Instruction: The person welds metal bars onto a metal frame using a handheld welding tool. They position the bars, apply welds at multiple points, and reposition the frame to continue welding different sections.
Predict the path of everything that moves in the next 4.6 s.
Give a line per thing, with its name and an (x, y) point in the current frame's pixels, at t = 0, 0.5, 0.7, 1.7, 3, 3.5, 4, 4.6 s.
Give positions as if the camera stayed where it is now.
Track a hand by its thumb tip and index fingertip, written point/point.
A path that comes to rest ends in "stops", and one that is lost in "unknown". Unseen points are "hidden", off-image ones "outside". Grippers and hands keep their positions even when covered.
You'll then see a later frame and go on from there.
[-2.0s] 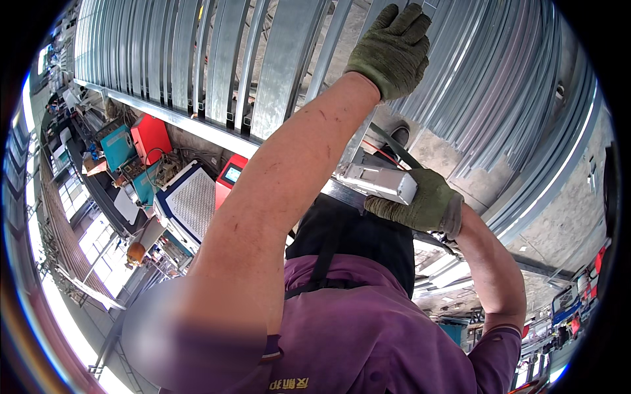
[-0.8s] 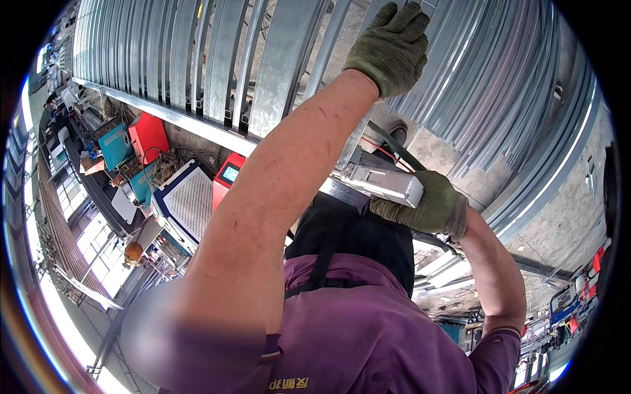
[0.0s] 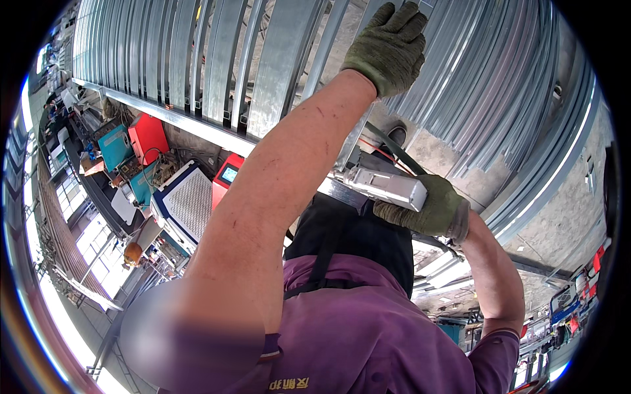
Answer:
silver handheld laser welding gun: (390, 188) (393, 189) (395, 190) (400, 193) (407, 197) (410, 198) (411, 201) (412, 217)
right hand: (379, 216)/(381, 187) (382, 218)/(384, 189) (384, 219)/(384, 189) (391, 220)/(393, 193) (399, 220)/(400, 193) (400, 226)/(405, 193) (403, 230)/(405, 194) (394, 239)/(398, 217)

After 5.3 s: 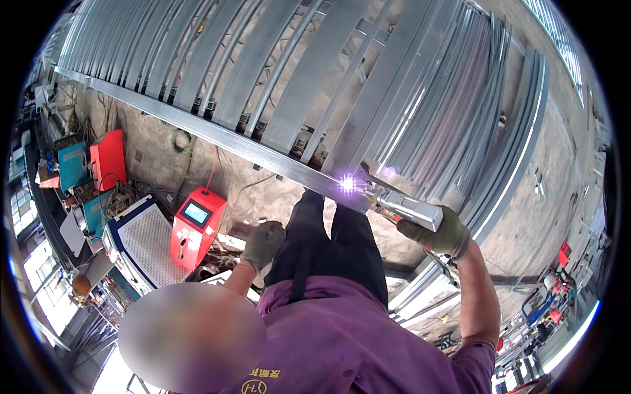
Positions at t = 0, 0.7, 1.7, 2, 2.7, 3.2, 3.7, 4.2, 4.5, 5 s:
silver handheld laser welding gun: (409, 209) (411, 206) (375, 180) (366, 197) (364, 213) (379, 179) stops
left hand: (281, 231)/(282, 228) (280, 155)/(282, 152) (338, 117)/(321, 120) (370, 139)/(322, 118) (372, 148)/(322, 109) (295, 107)/(272, 94) (262, 157)/(228, 136) (263, 159)/(228, 136) unknown
right hand: (403, 230)/(404, 213) (389, 229)/(390, 211) (368, 208)/(362, 186) (362, 219)/(357, 197) (363, 228)/(364, 213) (372, 203)/(366, 182) (371, 199)/(360, 187) (372, 197)/(361, 183) (374, 200)/(364, 184) (374, 200)/(365, 188)

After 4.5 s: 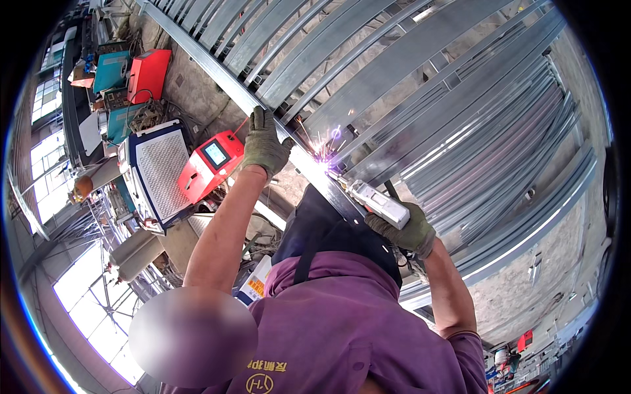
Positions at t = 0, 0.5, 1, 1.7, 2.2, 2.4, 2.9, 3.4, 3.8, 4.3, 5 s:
silver handheld laser welding gun: (382, 204) (383, 206) (385, 206) (389, 212) (388, 221) (376, 226) (416, 246) (362, 193) (358, 170) stops
right hand: (370, 226)/(369, 206) (369, 227)/(368, 211) (372, 227)/(374, 211) (377, 230)/(379, 215) (371, 237)/(378, 217) (360, 238)/(371, 219) (393, 253)/(401, 243) (341, 210)/(348, 192) (341, 190)/(344, 173) (340, 189)/(344, 171) (340, 194)/(343, 173)

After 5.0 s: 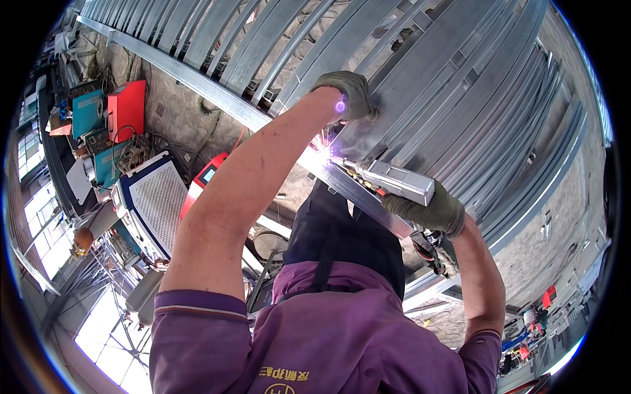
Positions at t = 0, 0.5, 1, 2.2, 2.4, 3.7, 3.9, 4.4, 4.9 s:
silver handheld laser welding gun: (399, 181) (401, 182) (404, 184) (408, 188) (409, 189) (413, 194) (413, 195) stops
right hand: (388, 210)/(384, 186) (390, 211)/(386, 187) (392, 209)/(387, 188) (398, 212)/(392, 192) (398, 213)/(394, 193) (401, 219)/(398, 199) stops

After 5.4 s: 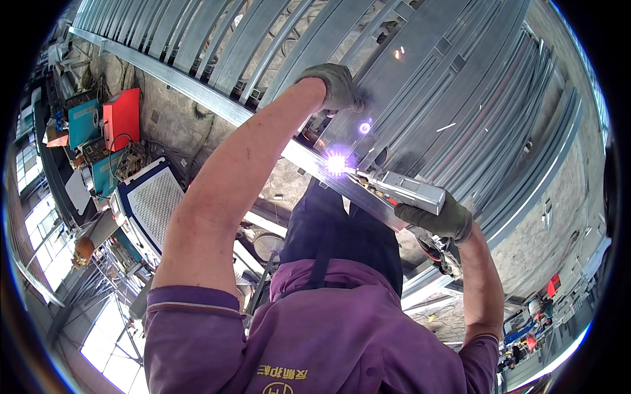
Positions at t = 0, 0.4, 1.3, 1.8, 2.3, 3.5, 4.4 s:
silver handheld laser welding gun: (412, 191) (414, 193) (423, 217) (395, 196) (373, 164) (373, 159) (378, 163)
left hand: (365, 108)/(330, 109) (364, 107)/(331, 109) (361, 92)/(335, 91) (342, 82)/(330, 83) (348, 81)/(330, 78) stops
right hand: (401, 215)/(398, 195) (402, 215)/(399, 199) (406, 241)/(407, 215) (378, 219)/(380, 202) (360, 189)/(359, 171) (362, 187)/(358, 165) (367, 189)/(364, 168)

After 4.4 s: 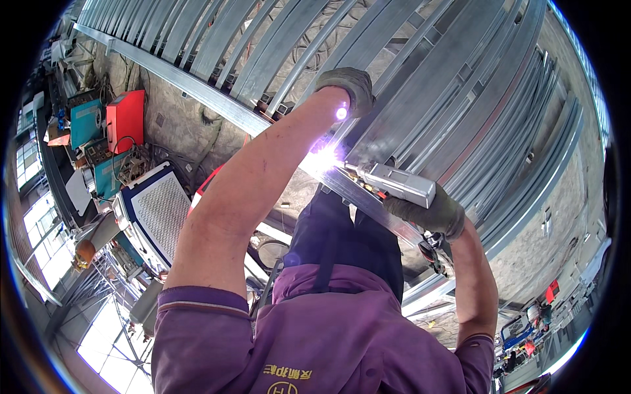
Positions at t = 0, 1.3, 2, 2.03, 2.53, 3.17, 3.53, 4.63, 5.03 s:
silver handheld laser welding gun: (401, 184) (397, 184) (397, 185) (397, 185) (401, 187) (403, 189) (405, 195) (362, 144) (357, 144)
left hand: (373, 101)/(354, 96) (371, 101)/(356, 97) (371, 101)/(355, 97) (370, 100)/(356, 97) (369, 101)/(357, 96) (374, 101)/(355, 97) (375, 100)/(356, 97) (345, 82)/(323, 68) (342, 83)/(323, 71)
right hand: (391, 209)/(386, 187) (386, 210)/(384, 191) (387, 210)/(385, 191) (387, 210)/(385, 191) (390, 211)/(387, 193) (392, 214)/(389, 193) (391, 221)/(394, 204) (346, 172)/(347, 152) (343, 174)/(341, 152)

